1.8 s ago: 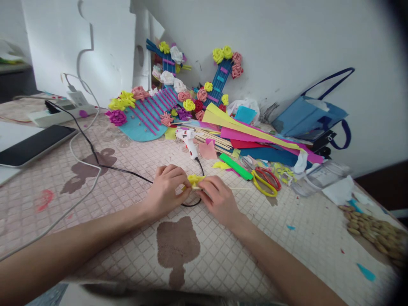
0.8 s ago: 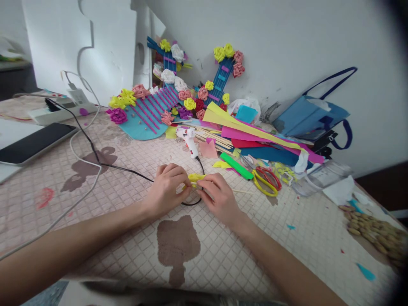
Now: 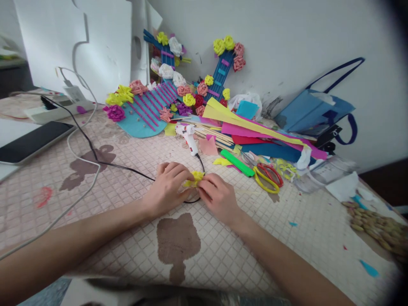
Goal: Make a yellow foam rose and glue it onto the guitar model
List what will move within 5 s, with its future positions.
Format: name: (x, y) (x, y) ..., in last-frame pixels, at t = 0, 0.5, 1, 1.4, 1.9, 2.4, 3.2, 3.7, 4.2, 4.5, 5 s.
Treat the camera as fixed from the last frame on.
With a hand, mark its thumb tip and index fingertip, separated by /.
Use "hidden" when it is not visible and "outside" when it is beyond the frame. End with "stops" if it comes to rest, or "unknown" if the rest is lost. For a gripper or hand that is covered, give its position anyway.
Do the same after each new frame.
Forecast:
wooden skewer: (224, 189) (226, 190) (228, 193) (229, 193) (228, 192) (227, 190) (228, 193) (248, 180) (241, 178) stops
white hot glue gun: (188, 135) (188, 135) (188, 135) (188, 135) (188, 135) (188, 135) (188, 135) (188, 135) (187, 132) (203, 138) (223, 192)
left hand: (193, 186)/(193, 183) (193, 185)/(193, 186) (192, 185)/(196, 187) (193, 185)/(195, 187) (194, 185)/(193, 188) (195, 185)/(194, 187) (193, 184)/(190, 188) (189, 182)/(189, 186) (180, 182)/(182, 186) (181, 182)/(183, 186) (181, 181)/(185, 184)
right hand: (201, 188)/(196, 189) (201, 187)/(198, 189) (200, 187)/(198, 188) (201, 188)/(197, 190) (200, 188)/(199, 189) (202, 187)/(199, 190) (205, 189)/(204, 192) (229, 169)/(227, 168) (185, 145)/(188, 143) (199, 149)/(203, 157) (222, 208)/(226, 212)

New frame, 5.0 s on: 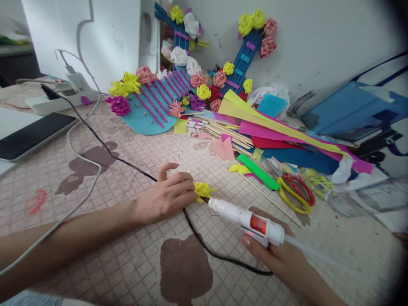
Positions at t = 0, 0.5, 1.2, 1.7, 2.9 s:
left hand: (191, 194)/(196, 198) (192, 195)/(197, 198) (192, 195)/(198, 199) (197, 194)/(197, 196) (197, 194)/(201, 179)
right hand: (243, 235)/(246, 239) (238, 233)/(249, 242) (238, 231)/(243, 234) (245, 231)/(250, 237) (247, 233)/(245, 230)

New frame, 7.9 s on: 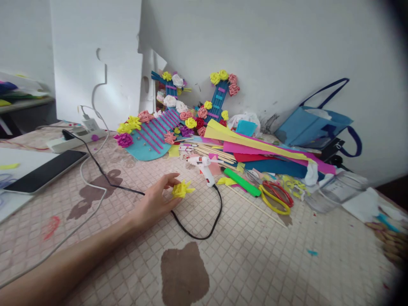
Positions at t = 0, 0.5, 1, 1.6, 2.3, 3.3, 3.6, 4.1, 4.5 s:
yellow foam rose: (182, 190) (182, 191) (185, 194) (198, 201) (196, 202) (194, 200) (193, 199) (196, 201) (199, 202)
wooden skewer: (256, 207) (256, 207) (256, 207) (262, 209) (221, 201) (223, 206) (224, 207) (221, 206) (219, 208)
left hand: (179, 196)/(180, 176) (179, 198)/(180, 177) (182, 200)/(184, 179) (194, 207)/(200, 185) (192, 207)/(200, 185) (190, 202)/(201, 192) (182, 200)/(202, 191) (193, 212)/(203, 195) (198, 213)/(199, 212)

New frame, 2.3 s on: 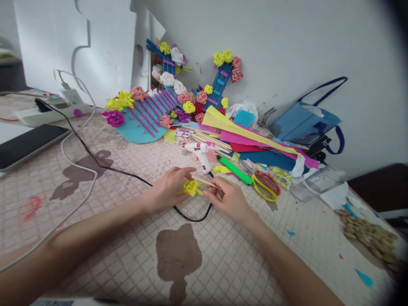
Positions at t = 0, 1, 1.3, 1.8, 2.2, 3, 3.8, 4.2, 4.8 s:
wooden skewer: (217, 187) (219, 191) (219, 192) (216, 192) (214, 193) (216, 197) (220, 202) (216, 202) (213, 202)
left hand: (187, 192)/(197, 171) (186, 187)/(197, 178) (178, 185)/(199, 177) (188, 196)/(199, 181) (193, 197)/(195, 197) (192, 195)/(189, 201) (191, 196)/(187, 201) (188, 199)/(185, 202) (186, 200)/(184, 203)
right hand: (207, 193)/(208, 191) (213, 191)/(211, 193) (212, 193)/(208, 196) (212, 192)/(207, 194) (209, 195)/(206, 198) (204, 198)/(204, 200) (194, 200)/(195, 202) (191, 203)/(195, 204) (191, 202)/(192, 205)

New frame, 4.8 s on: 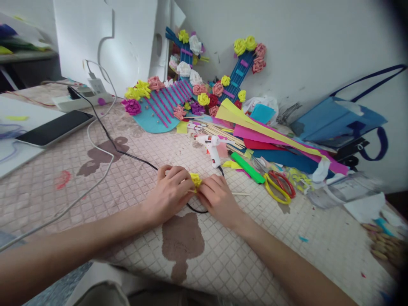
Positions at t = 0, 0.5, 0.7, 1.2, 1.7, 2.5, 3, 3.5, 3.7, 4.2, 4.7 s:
wooden skewer: (221, 193) (222, 196) (223, 195) (221, 192) (222, 199) (269, 205) (257, 199) stops
white hot glue gun: (212, 145) (212, 145) (212, 145) (212, 145) (212, 145) (212, 145) (212, 145) (222, 154) (236, 181) (220, 201) (217, 201)
left hand: (193, 190)/(191, 192) (191, 191)/(191, 195) (191, 190)/(190, 195) (189, 190)/(188, 196) (189, 191)/(188, 196) (186, 190)/(188, 193) (182, 187)/(184, 191) stops
right hand: (198, 192)/(198, 196) (196, 194)/(197, 195) (197, 193)/(197, 195) (197, 194)/(196, 196) (196, 194)/(197, 199) (245, 189)/(244, 193) (223, 167)/(227, 162) (218, 169)/(218, 168) (229, 197)/(227, 195) (220, 214)/(223, 217) (218, 214)/(221, 218)

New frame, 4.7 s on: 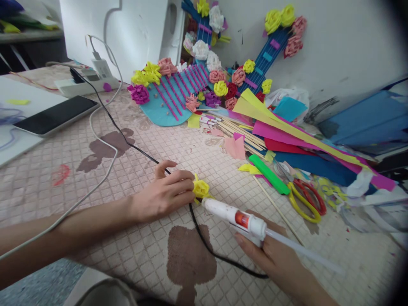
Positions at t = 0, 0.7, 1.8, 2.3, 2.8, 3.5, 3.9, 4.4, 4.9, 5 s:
yellow foam rose: (200, 189) (202, 189) (206, 184) (206, 184) (196, 165) (201, 167) (196, 166) (200, 173) stops
white hot glue gun: (237, 219) (238, 220) (252, 216) (255, 215) (266, 190) (230, 147) (231, 144) (229, 142) (223, 142) (223, 141)
left hand: (192, 194)/(195, 198) (196, 195)/(196, 198) (201, 190)/(200, 193) (199, 189)/(205, 176) (192, 169)/(195, 147) (195, 170)/(204, 148) (190, 170)/(198, 147) (190, 176)/(202, 153) stops
right hand: (236, 233)/(240, 238) (237, 233)/(240, 235) (248, 232)/(249, 233) (250, 229)/(247, 228) (258, 204)/(254, 213) (223, 158)/(226, 148) (231, 157)/(234, 148) (229, 160)/(228, 153) (232, 154)/(232, 146) (239, 151)/(236, 145)

